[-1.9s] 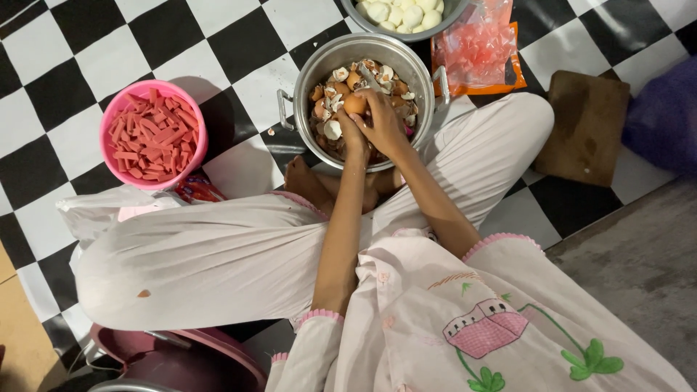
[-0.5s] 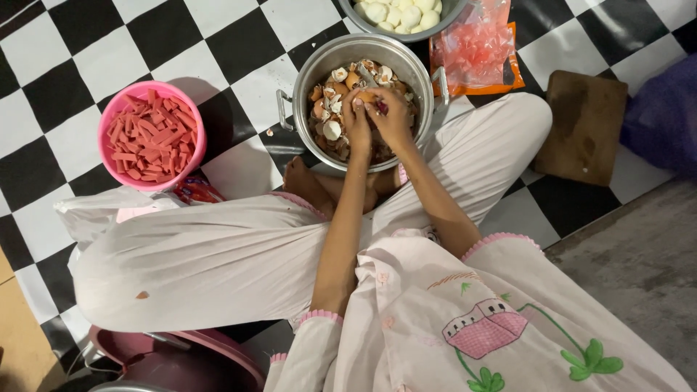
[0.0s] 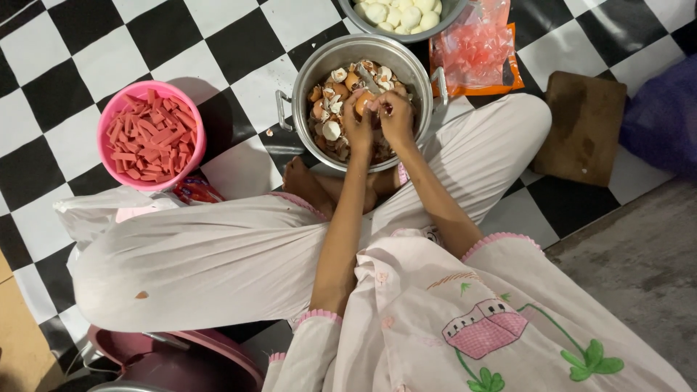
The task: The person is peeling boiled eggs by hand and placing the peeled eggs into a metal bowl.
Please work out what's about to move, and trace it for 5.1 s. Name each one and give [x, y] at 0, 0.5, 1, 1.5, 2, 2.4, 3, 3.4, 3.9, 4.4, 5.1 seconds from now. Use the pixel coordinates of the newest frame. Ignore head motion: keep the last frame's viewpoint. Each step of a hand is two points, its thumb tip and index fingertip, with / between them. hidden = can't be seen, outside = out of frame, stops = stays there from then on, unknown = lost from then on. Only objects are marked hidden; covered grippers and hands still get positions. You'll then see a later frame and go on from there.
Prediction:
left hand: [367, 102]/[359, 89] [355, 101]/[349, 94] [350, 101]/[344, 97] [347, 101]/[350, 96] [346, 98]/[352, 98] [349, 98]/[355, 97] [336, 96]/[351, 100] [337, 94]/[349, 102] [335, 102]/[342, 108] [348, 103]/[351, 103] [347, 103]/[357, 110]
right hand: [376, 104]/[372, 106] [363, 114]/[367, 100] [365, 106]/[364, 89] [361, 116]/[373, 101] [359, 115]/[366, 97] [364, 108]/[377, 102] [353, 105]/[359, 97] [357, 108]/[354, 100] [356, 106]/[364, 99] [362, 102]/[369, 105] [360, 110]/[361, 112]

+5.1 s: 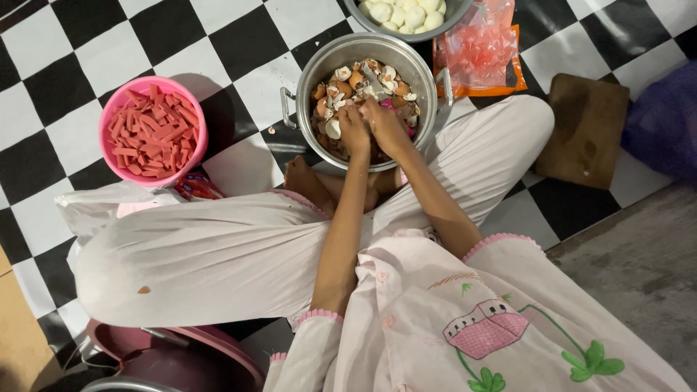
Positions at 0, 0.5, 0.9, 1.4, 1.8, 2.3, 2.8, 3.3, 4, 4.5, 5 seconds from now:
left hand: [349, 103]/[358, 110] [347, 102]/[356, 99] [342, 102]/[359, 95] [349, 101]/[359, 104] [342, 106]/[350, 107] [355, 103]/[359, 106] [343, 97]/[349, 107] [344, 97]/[348, 107] [341, 95]/[353, 105] [341, 102]/[350, 114] [336, 102]/[347, 105]
right hand: [362, 111]/[363, 112] [357, 109]/[361, 107] [374, 101]/[369, 97] [359, 111]/[364, 110] [362, 110]/[363, 112] [363, 108]/[365, 106] [357, 114]/[354, 106] [355, 113]/[351, 101] [358, 115]/[359, 107] [358, 115]/[359, 111] [355, 115]/[353, 107]

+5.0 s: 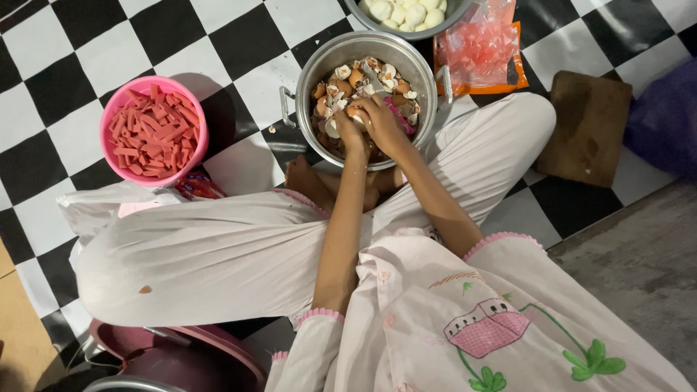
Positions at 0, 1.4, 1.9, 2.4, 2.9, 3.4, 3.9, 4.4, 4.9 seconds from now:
boiled egg: [358, 118] [363, 114] [364, 111] [361, 116] [370, 110] [371, 107] [361, 110] stops
left hand: [336, 100]/[347, 103] [341, 95]/[355, 105] [347, 91]/[356, 106] [337, 99]/[354, 101] [345, 89]/[358, 95] [368, 92]/[369, 96] [361, 103]/[358, 104] [368, 100]/[361, 101] [371, 99]/[362, 105]
right hand: [355, 113]/[352, 105] [362, 106]/[364, 106] [357, 109]/[361, 98] [359, 105]/[364, 99] [374, 91]/[375, 98] [386, 89]/[381, 99] [372, 102]/[375, 105] [368, 108]/[373, 111] [374, 99]/[371, 98]

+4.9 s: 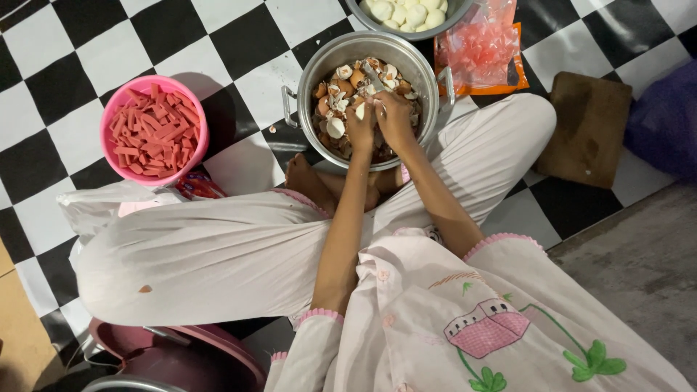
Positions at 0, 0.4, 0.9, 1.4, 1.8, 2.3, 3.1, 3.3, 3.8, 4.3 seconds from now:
left hand: [372, 100]/[363, 107] [373, 97]/[359, 104] [373, 99]/[360, 104] [379, 96]/[355, 105] [373, 103]/[366, 113] [357, 98]/[359, 102] [364, 100]/[360, 104] [363, 97]/[359, 103] [375, 96]/[357, 102] [372, 98]/[358, 106]
right hand: [375, 101]/[372, 100] [377, 103]/[371, 100] [376, 102]/[373, 99] [378, 104]/[375, 98] [391, 99]/[388, 92] [364, 103]/[365, 94] [374, 106]/[374, 104] [375, 105]/[371, 100] stops

